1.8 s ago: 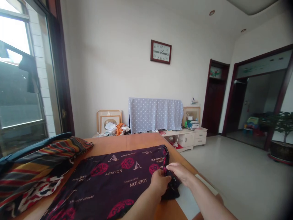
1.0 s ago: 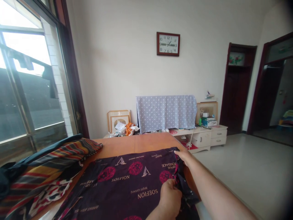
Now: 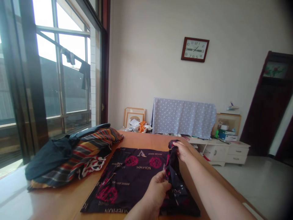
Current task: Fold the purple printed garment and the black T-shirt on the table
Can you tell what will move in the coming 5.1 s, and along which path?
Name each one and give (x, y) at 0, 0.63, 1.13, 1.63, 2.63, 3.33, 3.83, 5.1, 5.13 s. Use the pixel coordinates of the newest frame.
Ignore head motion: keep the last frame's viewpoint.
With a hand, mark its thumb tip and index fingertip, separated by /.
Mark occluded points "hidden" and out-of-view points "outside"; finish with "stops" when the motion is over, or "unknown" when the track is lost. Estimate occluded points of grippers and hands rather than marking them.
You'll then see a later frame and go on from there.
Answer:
purple printed garment: (140, 180) (128, 183) (122, 180) (122, 178) (134, 179) (159, 188) (159, 188) (155, 185) (155, 186)
left hand: (174, 189)/(175, 174) (123, 188)/(127, 173) (104, 197)/(111, 183) (102, 198)/(107, 181) (109, 180)/(104, 175) (124, 180)/(125, 176) (118, 189)/(120, 185) (141, 199)/(139, 188) (141, 197)/(139, 187)
right hand: (173, 143)/(175, 144) (137, 142)/(139, 142) (120, 148)/(122, 148) (114, 153)/(116, 153) (152, 167)/(155, 171) (183, 169)/(185, 173) (176, 164)/(176, 169) (174, 168)/(170, 171) (173, 167)/(169, 169)

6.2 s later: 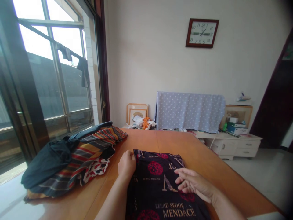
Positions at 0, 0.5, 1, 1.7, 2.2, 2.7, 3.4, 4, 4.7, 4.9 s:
left hand: (133, 157)/(134, 157) (136, 159)/(137, 157) (153, 166)/(147, 157) (153, 167)/(147, 157) (153, 167)/(146, 156) (143, 161)/(142, 156) (143, 162)/(141, 156) (151, 166)/(149, 158) unknown
right hand: (181, 172)/(177, 173) (178, 174)/(176, 173) (181, 154)/(179, 156) (177, 149)/(176, 150) (180, 153)/(180, 155) (163, 147)/(161, 148) (163, 146)/(162, 146) (172, 158)/(174, 160) (183, 146)/(184, 148) (185, 144)/(185, 145)

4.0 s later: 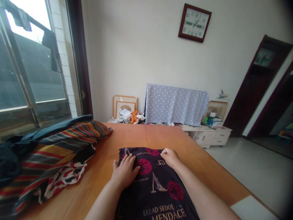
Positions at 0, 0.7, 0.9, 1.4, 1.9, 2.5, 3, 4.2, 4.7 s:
right hand: (162, 155)/(163, 156) (174, 142)/(174, 144) (176, 140)/(176, 142) (178, 138)/(179, 141) (229, 149)/(235, 149) (219, 155)/(220, 154) (188, 163)/(186, 159) (179, 165)/(180, 163) (163, 165)/(164, 161)

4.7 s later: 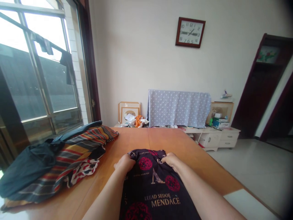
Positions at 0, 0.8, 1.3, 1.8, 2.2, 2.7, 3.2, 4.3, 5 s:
purple printed garment: (154, 184) (159, 134) (153, 169) (153, 174) (154, 174) (153, 173) (154, 174) (146, 184) (146, 172)
left hand: (134, 163)/(132, 161) (145, 121)/(141, 116) (133, 180)/(134, 174) (114, 181)/(117, 177) (134, 188)/(135, 188) (148, 214)/(144, 197) (131, 183)/(121, 187) (119, 168)/(113, 167) (122, 158)/(123, 155)
right hand: (161, 161)/(163, 158) (182, 125)/(185, 124) (179, 188)/(175, 182) (195, 198)/(188, 195) (183, 190)/(179, 188) (193, 210)/(187, 206) (190, 189)/(190, 188) (179, 170)/(179, 166) (184, 170)/(182, 170)

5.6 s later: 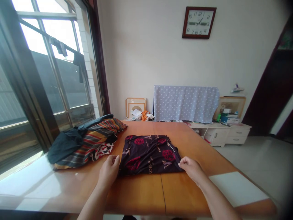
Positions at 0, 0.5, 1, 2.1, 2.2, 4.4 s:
left hand: (119, 157)/(119, 159) (119, 161)/(119, 157) (124, 158)/(119, 153) (178, 159)/(176, 163) (179, 157)/(177, 161) (119, 166)/(116, 161)
right hand: (180, 163)/(183, 166) (187, 167)/(186, 163) (182, 165)/(185, 166) (184, 161)/(184, 162) (185, 158)/(186, 159) (190, 168)/(189, 164)

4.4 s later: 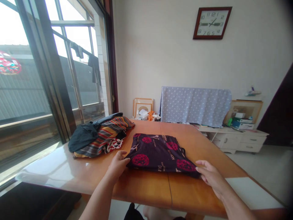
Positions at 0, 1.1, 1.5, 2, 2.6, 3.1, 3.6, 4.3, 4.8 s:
purple printed garment: (159, 154) (160, 157) (157, 155) (161, 162) stops
left hand: (130, 159)/(126, 155) (131, 157)/(130, 154) (149, 158)/(145, 151) (149, 163)/(146, 159) (154, 166)/(150, 154) (155, 166)/(151, 154) (154, 163)/(151, 154) (152, 144)/(145, 141) (151, 142)/(147, 140)
right hand: (197, 168)/(196, 164) (194, 166)/(195, 164) (182, 159)/(185, 160) (194, 166)/(195, 167) (173, 167)/(176, 159) (166, 155)/(165, 149) (174, 155)/(177, 150) stops

